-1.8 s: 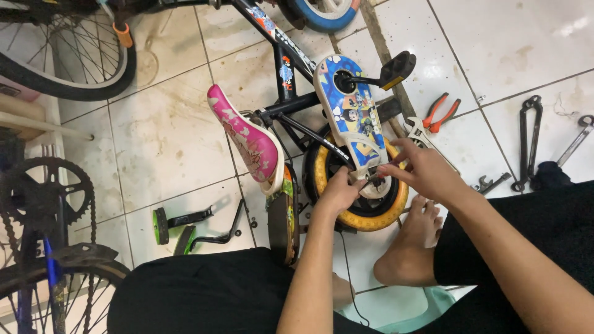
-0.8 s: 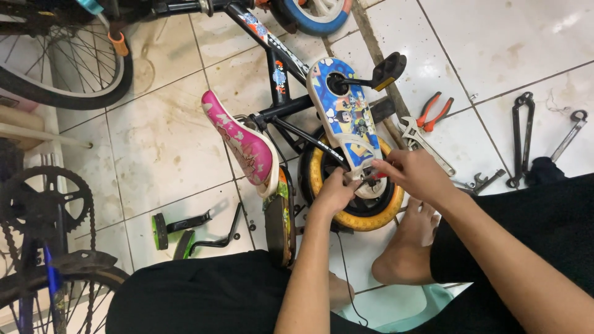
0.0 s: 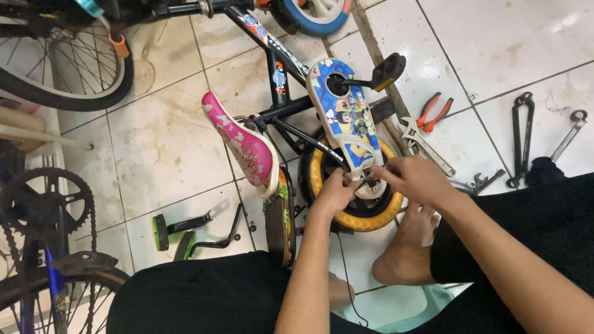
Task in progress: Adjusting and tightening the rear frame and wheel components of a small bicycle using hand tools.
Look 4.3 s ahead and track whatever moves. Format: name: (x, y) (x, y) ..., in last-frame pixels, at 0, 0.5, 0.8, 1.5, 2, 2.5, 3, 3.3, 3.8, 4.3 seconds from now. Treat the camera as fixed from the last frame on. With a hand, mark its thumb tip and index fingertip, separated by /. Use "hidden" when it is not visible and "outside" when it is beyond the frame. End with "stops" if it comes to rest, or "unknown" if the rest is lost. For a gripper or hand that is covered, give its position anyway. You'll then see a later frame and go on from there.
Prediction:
small red-handled screwdriver: (376, 175) (378, 172) (378, 173) (388, 159) (387, 164) hidden hidden hidden hidden hidden
left hand: (358, 184)/(347, 175) (357, 183)/(346, 176) (356, 182)/(333, 170) (361, 186)/(359, 191) (355, 183)/(351, 190) (351, 183)/(347, 191) (352, 182)/(348, 190) (351, 182)/(348, 192) (351, 182)/(349, 191) (354, 179)/(348, 186)
right hand: (375, 168)/(392, 184) (377, 176)/(385, 172) (377, 174)/(384, 172) (396, 153)/(407, 153) (395, 163)/(402, 160) (384, 184)/(391, 189) (381, 169)/(392, 167) (376, 178)/(390, 173) (371, 190)/(390, 170) (376, 183)/(393, 167)

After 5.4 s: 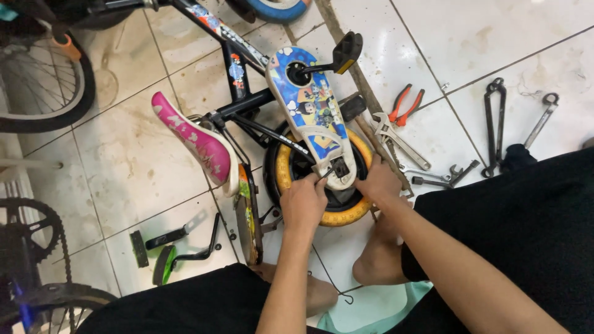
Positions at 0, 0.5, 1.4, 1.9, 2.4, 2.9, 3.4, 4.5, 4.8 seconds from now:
small child's bicycle with pink saddle: (259, 99) (259, 99) (242, 128) (242, 128) (242, 128) (243, 120) (243, 128) (261, 112) (261, 104)
small red-handled screwdriver: hidden hidden hidden hidden (247, 234) (279, 197) (274, 210) (302, 176) hidden
left hand: (322, 181)/(321, 188) (317, 186)/(316, 184) (180, 246)/(169, 241) (231, 242)/(227, 237) (229, 241)/(231, 241) (256, 248)/(247, 244) (254, 250)/(254, 248) (214, 159)/(226, 153) (204, 148)/(217, 141)
right hand: (357, 180)/(375, 161) (364, 158)/(379, 152) (213, 263)/(210, 256) (229, 283)/(232, 273) (228, 239)/(233, 239) (260, 193)/(263, 200) (248, 218)/(273, 206) (290, 177)/(295, 149) (286, 164)/(295, 140)

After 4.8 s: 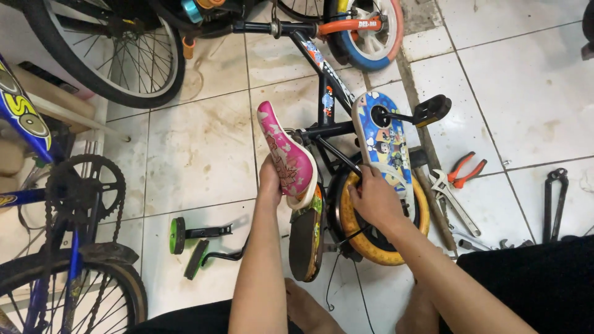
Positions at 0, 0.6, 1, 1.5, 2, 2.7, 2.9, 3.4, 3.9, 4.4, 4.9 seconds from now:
small child's bicycle with pink saddle: (340, 129) (336, 133) (348, 157) (376, 200) (374, 190) (365, 181) (360, 186) (369, 190) (364, 197) stops
small red-handled screwdriver: hidden hidden hidden hidden hidden (401, 191) (401, 193) (407, 184) (402, 190) (404, 192) (406, 179)
left hand: (273, 155)/(284, 151) (268, 128)/(282, 132) (276, 126)/(296, 136) (328, 166)/(345, 176) (322, 167)/(344, 178) (398, 150)/(400, 160) (404, 138)/(404, 140) (401, 137)/(402, 139) (395, 149)/(392, 154) (393, 153)/(390, 158) (392, 149)/(392, 152)
right hand: (350, 189)/(362, 169) (344, 172)/(351, 171) (354, 203)/(357, 203) (383, 256)/(398, 270) (395, 167)/(396, 157) (379, 194)/(389, 167) (381, 192)/(388, 165) (384, 185)/(393, 154) (375, 193)/(389, 165) (380, 193)/(390, 168) (409, 161)/(408, 163)

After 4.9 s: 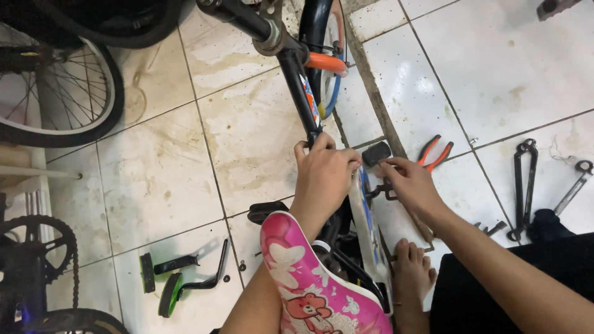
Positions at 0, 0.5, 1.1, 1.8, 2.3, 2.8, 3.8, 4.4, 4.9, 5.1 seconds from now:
small child's bicycle with pink saddle: (332, 223) (326, 214) (326, 216) (330, 213) (328, 212) (328, 213) (325, 209) (329, 211) (332, 212) (334, 213)
small red-handled screwdriver: (379, 189) (381, 174) hidden hidden hidden hidden hidden (385, 233) stops
left hand: (358, 164)/(358, 167) (352, 158)/(357, 157) (351, 156)/(356, 156) (352, 155)/(357, 154) (350, 154)/(357, 153) (352, 152)/(359, 153) (352, 148)/(358, 151) (353, 153)/(360, 154) (353, 153)/(361, 155) (356, 155)/(364, 158)
right hand: (380, 167)/(380, 165) (358, 158)/(368, 176) (361, 160)/(361, 178) (367, 150)/(361, 168) (363, 147)/(361, 168) (350, 146)/(355, 167) (358, 149)/(370, 156) (369, 231)/(381, 228) (354, 247)/(382, 214) (352, 245)/(381, 213)

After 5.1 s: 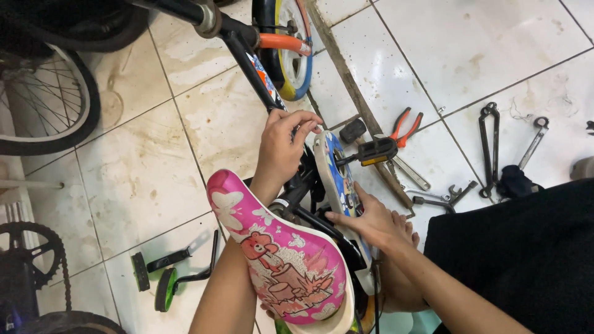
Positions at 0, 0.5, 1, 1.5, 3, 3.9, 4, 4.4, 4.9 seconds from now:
small child's bicycle with pink saddle: (304, 184) (300, 185) (302, 185) (305, 185) (286, 137) (283, 142) (285, 148) (298, 168) (296, 168)
left hand: (314, 122)/(322, 125) (313, 122)/(321, 125) (320, 141)/(320, 140) (322, 144)/(324, 145) (275, 109)/(259, 88) (274, 115)/(259, 96) (276, 120)/(259, 100) (290, 113)/(272, 104) (288, 113)/(274, 103)
right hand: (327, 215)/(355, 185) (322, 196)/(343, 171) (326, 200)/(345, 173) (333, 181)/(354, 167) (307, 126)/(299, 114) (306, 122)/(306, 119) (311, 117)/(312, 117) (338, 95)/(334, 86) (342, 115)/(339, 114)

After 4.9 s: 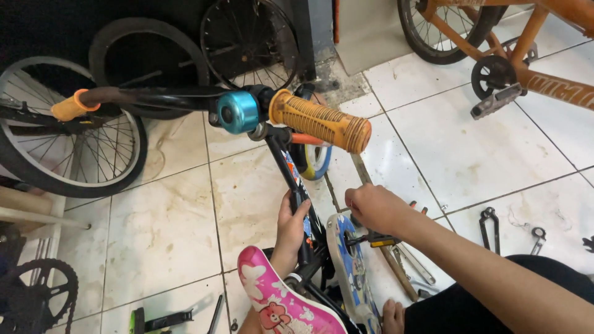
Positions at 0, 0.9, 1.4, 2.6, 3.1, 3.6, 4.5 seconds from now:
small red-handled screwdriver: hidden (351, 201) (350, 207) (343, 211) (339, 212) (338, 212) hidden
left hand: (309, 201)/(298, 188) (310, 197)/(297, 186) (302, 193)/(303, 195) (310, 219)/(305, 190) stops
right hand: (357, 209)/(354, 207) (346, 204)/(345, 204) (340, 212)/(342, 210) (335, 220)/(333, 216) (333, 222)/(329, 217) (332, 221)/(330, 215) (334, 219)/(339, 219)

